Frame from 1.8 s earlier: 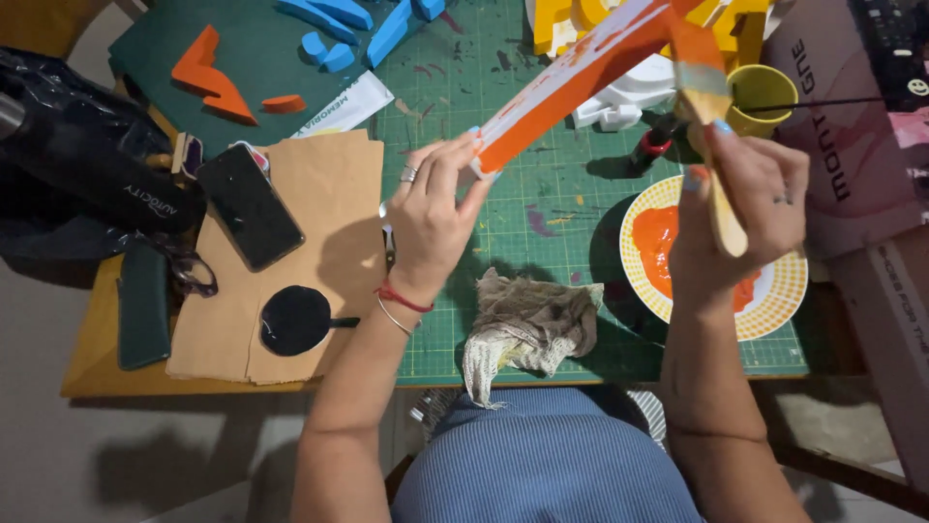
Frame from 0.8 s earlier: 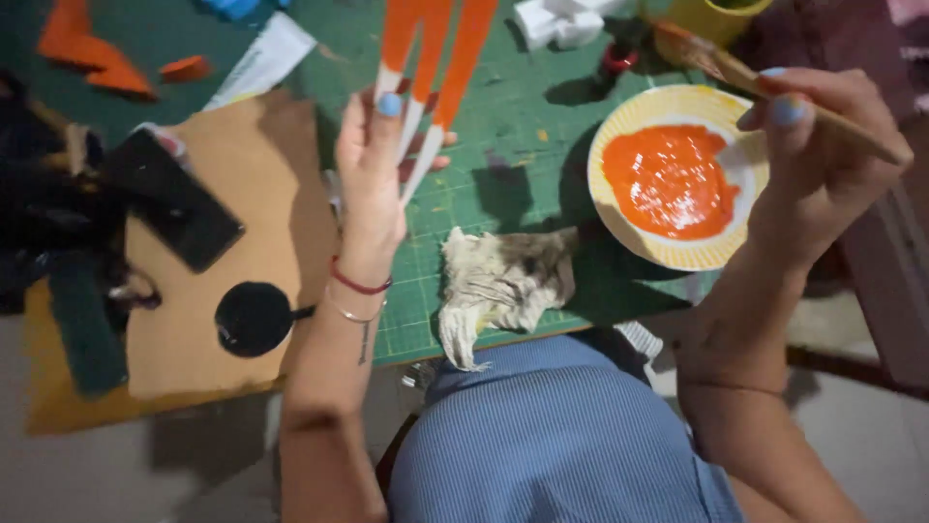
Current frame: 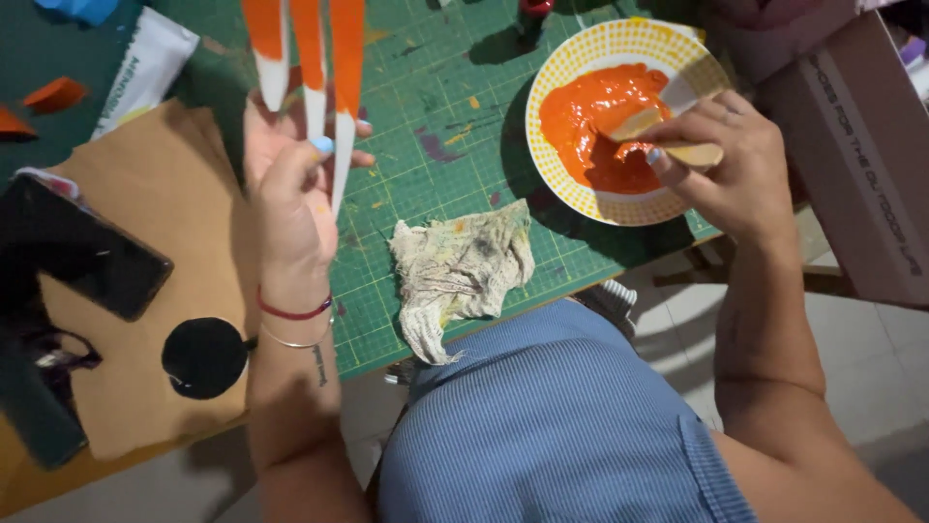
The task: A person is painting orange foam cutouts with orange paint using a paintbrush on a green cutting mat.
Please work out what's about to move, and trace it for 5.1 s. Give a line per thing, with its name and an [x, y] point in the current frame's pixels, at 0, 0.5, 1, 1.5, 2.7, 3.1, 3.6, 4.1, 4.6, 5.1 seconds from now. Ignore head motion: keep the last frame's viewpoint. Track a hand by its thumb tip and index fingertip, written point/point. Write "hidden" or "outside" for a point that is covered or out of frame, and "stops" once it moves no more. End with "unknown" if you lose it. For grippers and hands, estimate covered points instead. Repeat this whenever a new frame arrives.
wide wooden paintbrush: [650, 137] [778, 131] [623, 136] [632, 124] [580, 155] [577, 158] [584, 150] [612, 147] [723, 101] [600, 167]
long orange and white three-pronged foam cutout: [309, 36] [425, 41] [506, 42] [550, 47] [535, 40] [532, 42] [539, 35] [568, 42] [581, 43] [566, 37]
left hand: [326, 143]/[299, 73] [417, 128]/[400, 71] [471, 165]/[455, 103] [480, 176]/[483, 121] [440, 174]/[422, 107] [471, 162]/[420, 103] [473, 164]/[418, 102] [475, 166]/[474, 126] [474, 174]/[484, 123] [476, 163]/[479, 113]
right hand: [650, 149]/[645, 141] [794, 160]/[795, 150] [658, 161]/[645, 124] [664, 148]/[653, 117] [599, 186]/[595, 157] [601, 196]/[599, 167] [598, 186]/[600, 156] [636, 158]/[630, 141] [762, 126]/[759, 108] [618, 195]/[611, 175]

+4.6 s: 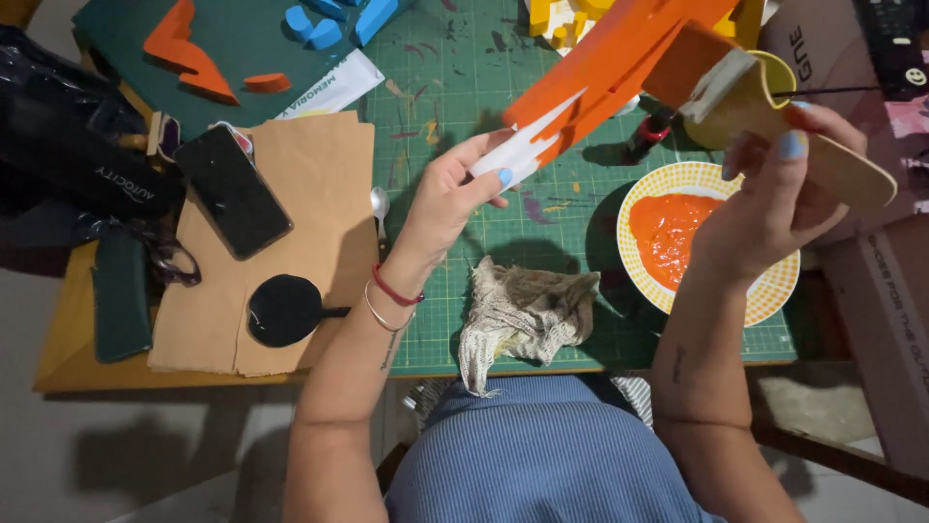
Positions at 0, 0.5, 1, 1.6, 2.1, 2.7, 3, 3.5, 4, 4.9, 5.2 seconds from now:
wide wooden paintbrush: [758, 113] [633, 173] [592, 188] [602, 188] [559, 185] [573, 177] [602, 172] [596, 167] [607, 175] [617, 145] [609, 144]
long orange and white three-pronged foam cutout: [617, 55] [603, 48] [605, 55] [597, 46] [610, 53] [614, 54] [603, 40] [606, 41] [607, 47] [614, 42] [606, 43]
left hand: [504, 176]/[516, 128] [508, 166]/[512, 118] [515, 169]/[490, 148] [514, 168]/[487, 153] [515, 168]/[491, 153] [515, 170]/[490, 152] [497, 166]/[478, 149] [501, 171]/[483, 153] stops
right hand: [796, 139]/[793, 122] [651, 199]/[643, 181] [590, 219]/[589, 202] [598, 225]/[596, 199] [556, 212]/[551, 198] [566, 201]/[566, 186] [599, 208]/[596, 186] [592, 199]/[589, 182] [621, 205]/[609, 187] [620, 171]/[611, 154] [611, 174]/[602, 156]

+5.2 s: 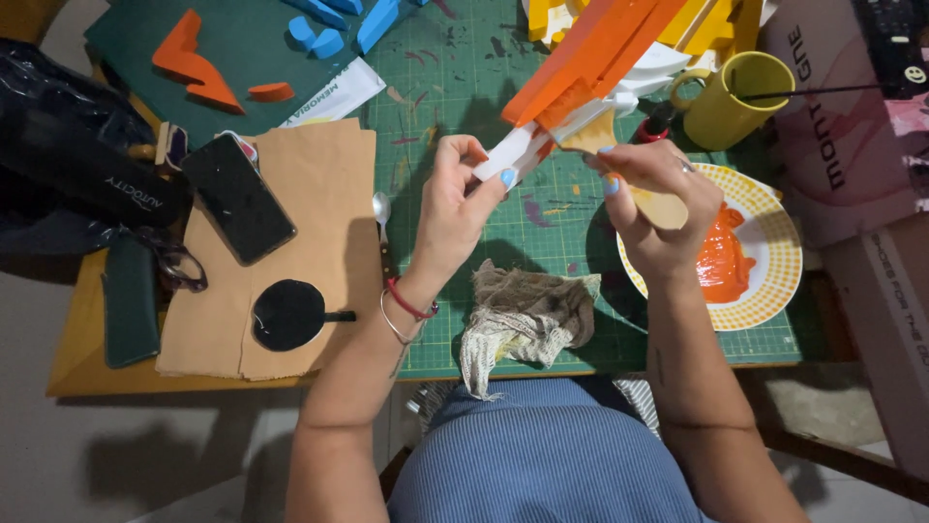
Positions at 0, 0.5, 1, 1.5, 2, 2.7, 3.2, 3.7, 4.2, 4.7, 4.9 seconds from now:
wide wooden paintbrush: [604, 145] [609, 146] [592, 149] [601, 154] [592, 178] [588, 161] [623, 173] [598, 179] [586, 164] [611, 171] [597, 181]
long orange and white three-pronged foam cutout: [601, 46] [604, 52] [609, 53] [595, 45] [597, 48] [603, 58] [598, 49] [611, 55] stops
right hand: [606, 176]/[597, 157] [611, 169]/[603, 149] [586, 172]/[585, 153] [591, 186]/[595, 165] [593, 212]/[591, 194] [586, 181]/[581, 172] [625, 196]/[621, 182] [606, 209]/[600, 189] [589, 193]/[585, 178] [611, 197]/[610, 183] [601, 201]/[598, 190]

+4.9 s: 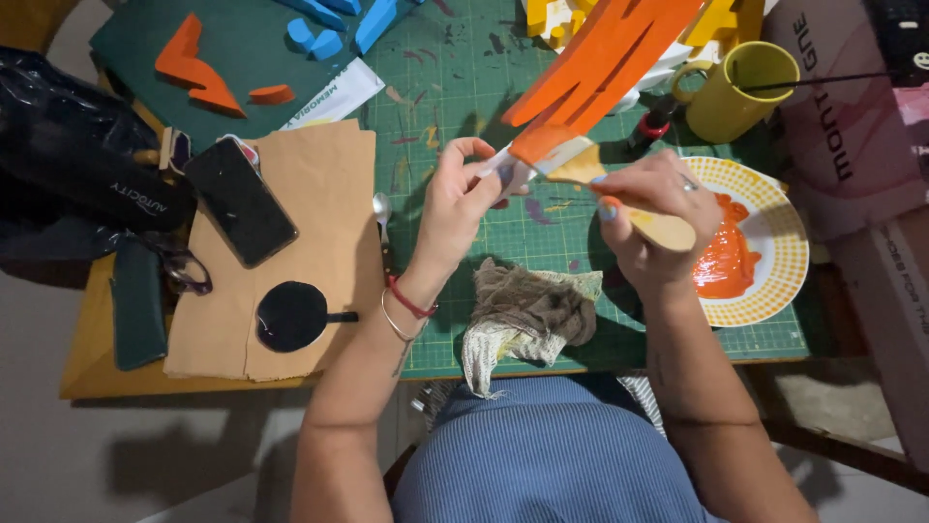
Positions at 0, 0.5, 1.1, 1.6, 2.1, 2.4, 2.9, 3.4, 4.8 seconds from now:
wide wooden paintbrush: [595, 177] [561, 167] [589, 184] [655, 156] [633, 155] [624, 152] [649, 137] [642, 142] [713, 114]
long orange and white three-pronged foam cutout: [613, 51] [618, 52] [591, 41] [575, 36] [588, 34] [613, 37] [592, 25] [575, 36] [575, 34]
left hand: [505, 174]/[494, 153] [514, 179]/[496, 159] [496, 162]/[478, 149] [488, 160]/[494, 134] [484, 159]/[493, 136] [494, 165]/[502, 137] [482, 152]/[491, 127] [487, 158]/[484, 120] [482, 158]/[478, 118]
right hand: [599, 198]/[596, 186] [562, 188]/[560, 171] [593, 215]/[591, 194] [678, 197]/[665, 168] [635, 193]/[632, 164] [630, 187]/[626, 162] [667, 173]/[668, 134] [651, 169]/[647, 149] [744, 149]/[765, 140]

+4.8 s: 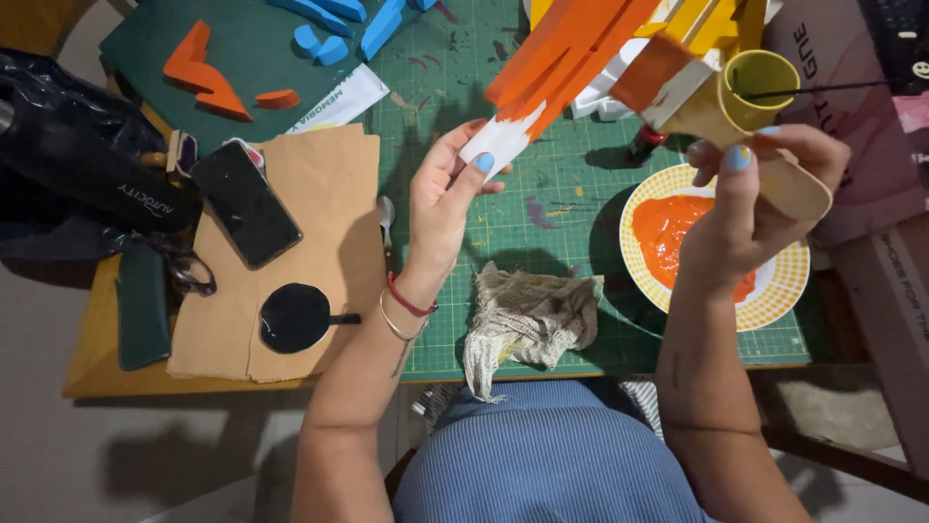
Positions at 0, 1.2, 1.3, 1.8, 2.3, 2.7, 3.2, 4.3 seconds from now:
wide wooden paintbrush: [714, 119] [608, 167] [601, 164] [591, 166] [606, 182] [607, 166] [616, 168] [625, 177]
long orange and white three-pronged foam cutout: [578, 41] [597, 61] [599, 61] [601, 64] [579, 57] [585, 59] [602, 57] [574, 51]
left hand: [486, 161]/[482, 122] [497, 169]/[486, 130] [500, 171]/[489, 131] [504, 173]/[497, 135] [488, 162]/[476, 125] [489, 163]/[477, 125] [495, 165]/[488, 127] [483, 158]/[473, 122]
right hand: [745, 153]/[765, 144] [615, 183]/[628, 172] [602, 188]/[615, 173] [587, 177]/[598, 171] [605, 198]/[618, 189] [614, 176]/[624, 170] [615, 176]/[625, 171] [648, 183]/[631, 172]

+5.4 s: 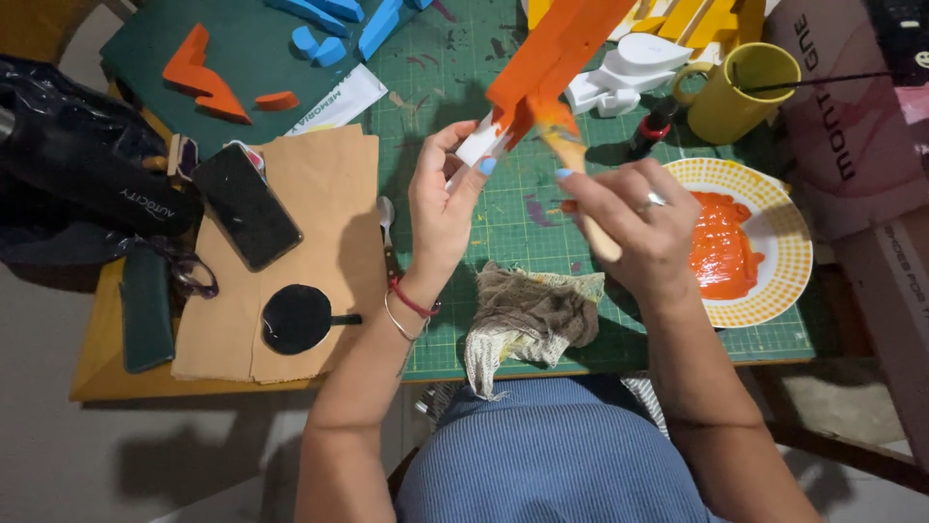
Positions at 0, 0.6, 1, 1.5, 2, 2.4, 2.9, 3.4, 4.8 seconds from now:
wide wooden paintbrush: [575, 169] [672, 107] [574, 172] [697, 94] [626, 170] [610, 134] [746, 71] [605, 172] [583, 178]
long orange and white three-pronged foam cutout: [566, 44] [582, 51] [575, 42] [600, 54] [587, 45] [607, 48] [615, 54] [521, 18] [558, 40]
left hand: [492, 161]/[472, 126] [488, 158]/[478, 128] [480, 155]/[474, 126] [488, 161]/[485, 133] [479, 154]/[473, 126] [488, 160]/[481, 131] [480, 157]/[481, 129] [446, 138]/[444, 112] [520, 177]/[521, 135]
right hand: [569, 192]/[565, 178] [674, 139]/[676, 111] [589, 194]/[575, 179] [687, 118]/[702, 92] [632, 184]/[611, 165] [613, 165]/[596, 154] [734, 117]/[753, 78] [618, 190]/[599, 173] [542, 176]/[558, 152]

